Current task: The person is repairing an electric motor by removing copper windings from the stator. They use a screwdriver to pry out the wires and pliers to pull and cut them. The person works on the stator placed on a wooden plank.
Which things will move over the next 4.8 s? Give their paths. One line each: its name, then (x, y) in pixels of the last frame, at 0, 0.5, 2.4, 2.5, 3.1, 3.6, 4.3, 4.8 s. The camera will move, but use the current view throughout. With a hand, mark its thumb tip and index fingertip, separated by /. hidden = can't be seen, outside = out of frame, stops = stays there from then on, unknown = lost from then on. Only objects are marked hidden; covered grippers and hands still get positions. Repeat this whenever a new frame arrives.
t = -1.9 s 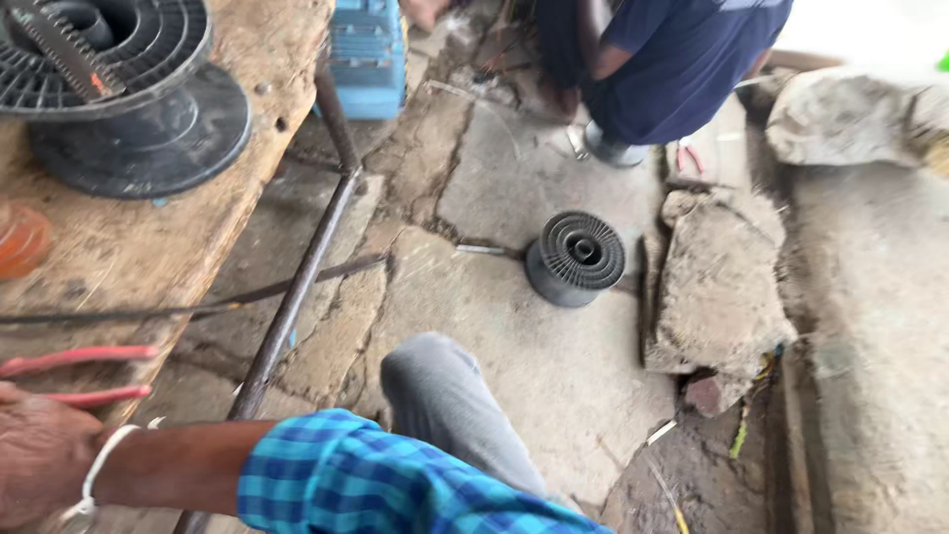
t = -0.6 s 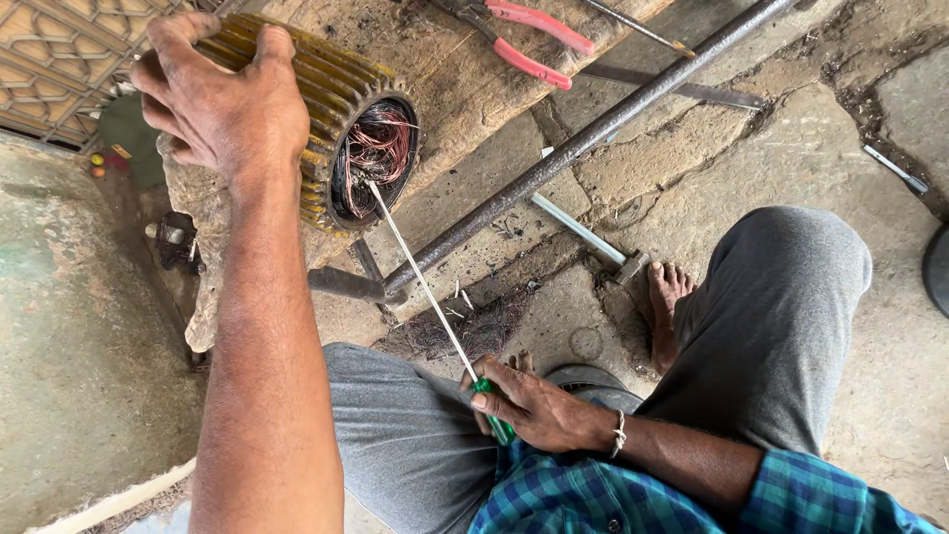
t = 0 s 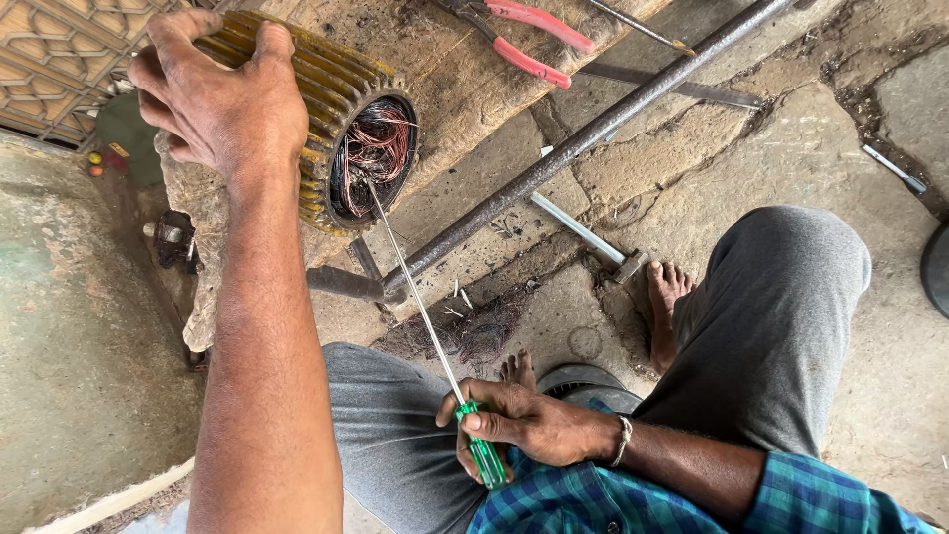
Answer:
green-handled screwdriver: (443, 360) (421, 389) hidden hidden (434, 317) (401, 327) (400, 321) (450, 256)
yellow finned motor stator: (313, 123) (313, 123) (241, 60) (285, 121) (290, 129) (294, 127) stops
left hand: (276, 43)/(212, 24) (271, 45)/(209, 27) (232, 87)/(181, 58) (229, 80)/(177, 50) (240, 59)/(195, 39) (248, 58)/(200, 37) (255, 57)/(208, 36) (259, 53)/(213, 28)
right hand: (468, 416)/(445, 429) (435, 447)/(410, 469) (309, 127)/(309, 123) (382, 149)/(362, 136) (467, 393)/(469, 352) (416, 398)/(429, 381) (397, 371)/(418, 366) (469, 296)/(473, 252)

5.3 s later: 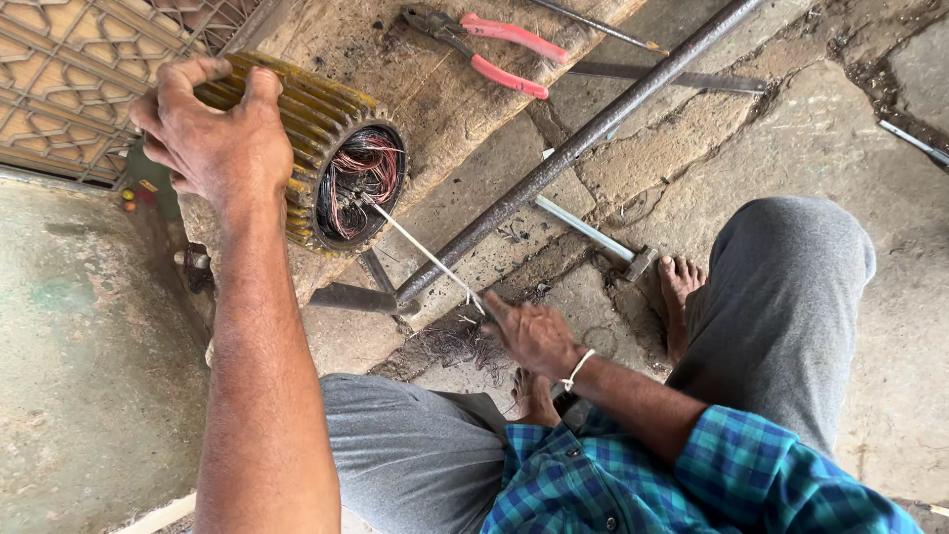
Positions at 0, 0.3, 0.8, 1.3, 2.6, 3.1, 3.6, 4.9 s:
green-handled screwdriver: (457, 280) (442, 271) (382, 86) (481, 297) (441, 295) (422, 225) (494, 272) (460, 321)
left hand: (266, 88)/(220, 70) (266, 86)/(219, 67) (272, 91)/(228, 68) (263, 91)/(221, 72) (256, 99)/(213, 81) (259, 98)/(225, 84) (254, 102)/(221, 85) (250, 100)/(221, 83)
right hand: (478, 317)/(461, 278) (469, 316)/(465, 268) (384, 76)/(406, 39) (528, 345)/(524, 331) (450, 348)/(441, 296) (406, 223)/(407, 193) (539, 322)/(532, 288) (479, 385)/(477, 347)

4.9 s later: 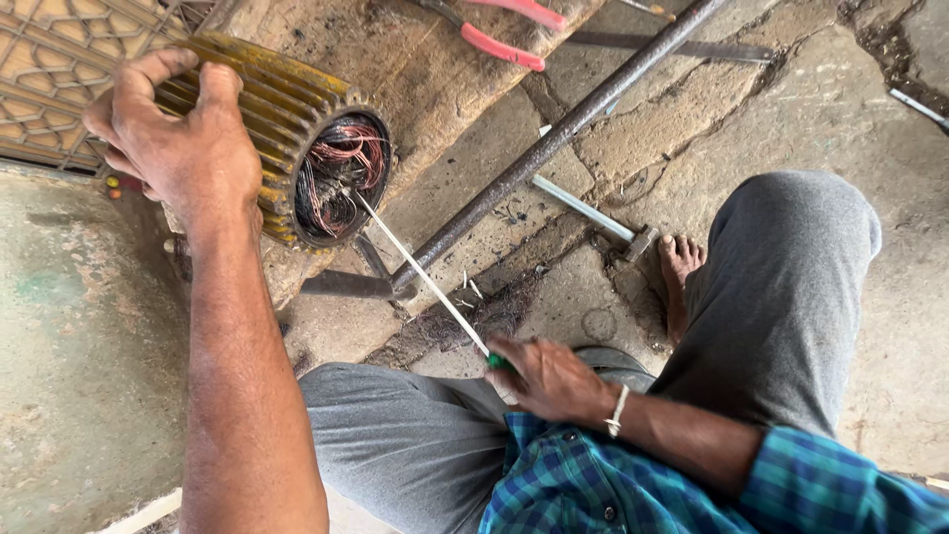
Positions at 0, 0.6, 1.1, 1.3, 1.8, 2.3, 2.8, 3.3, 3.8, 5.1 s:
green-handled screwdriver: (451, 309) (459, 268) (464, 295) (492, 279) (437, 116) (392, 120) stops
red-handled pliers: (479, 19) (479, 19) (479, 19) (479, 19) (479, 19) (481, 78) (415, 259) (442, 238) (441, 198) (372, 187)
yellow finned motor stator: (279, 141) (279, 138) (278, 138) (281, 139) (288, 140) (294, 136) (262, 147) (272, 143) (272, 143) (262, 128)
left hand: (220, 85)/(188, 67) (220, 89)/(187, 70) (225, 87)/(190, 70) (224, 85)/(192, 66) (236, 79)/(195, 65) (232, 78)/(193, 63) (200, 89)/(174, 70) (211, 86)/(176, 69) (215, 90)/(180, 75) (217, 61)/(178, 42)
right hand: (471, 373)/(468, 334) (496, 311)/(472, 274) (481, 324)/(473, 284) (542, 329)/(532, 300) (445, 133)/(439, 100) (497, 102)/(494, 101) (413, 264)/(419, 283) (458, 286)/(474, 271) (461, 249)/(464, 221) (417, 225)/(414, 185)

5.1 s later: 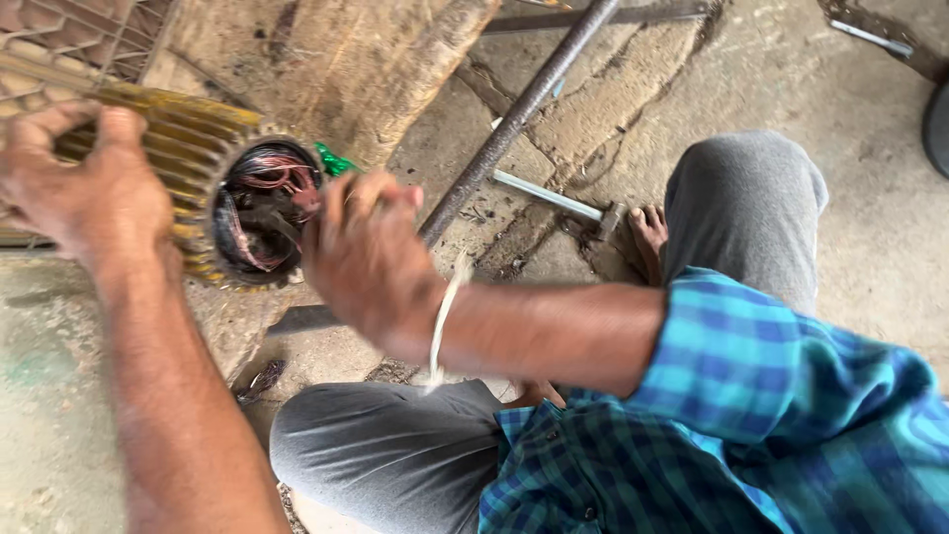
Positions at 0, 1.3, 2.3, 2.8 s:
red-handled pliers: (308, 223) (330, 218) (372, 262) (368, 250)
yellow finned motor stator: (193, 181) (220, 176) (226, 171) (229, 155)
left hand: (130, 125)/(85, 115) (158, 124)/(104, 109) (164, 110)/(108, 102) (185, 96)/(124, 99)
right hand: (366, 249)/(356, 209) (360, 251)/(389, 251) (398, 307)/(433, 307) (388, 298)/(393, 278)

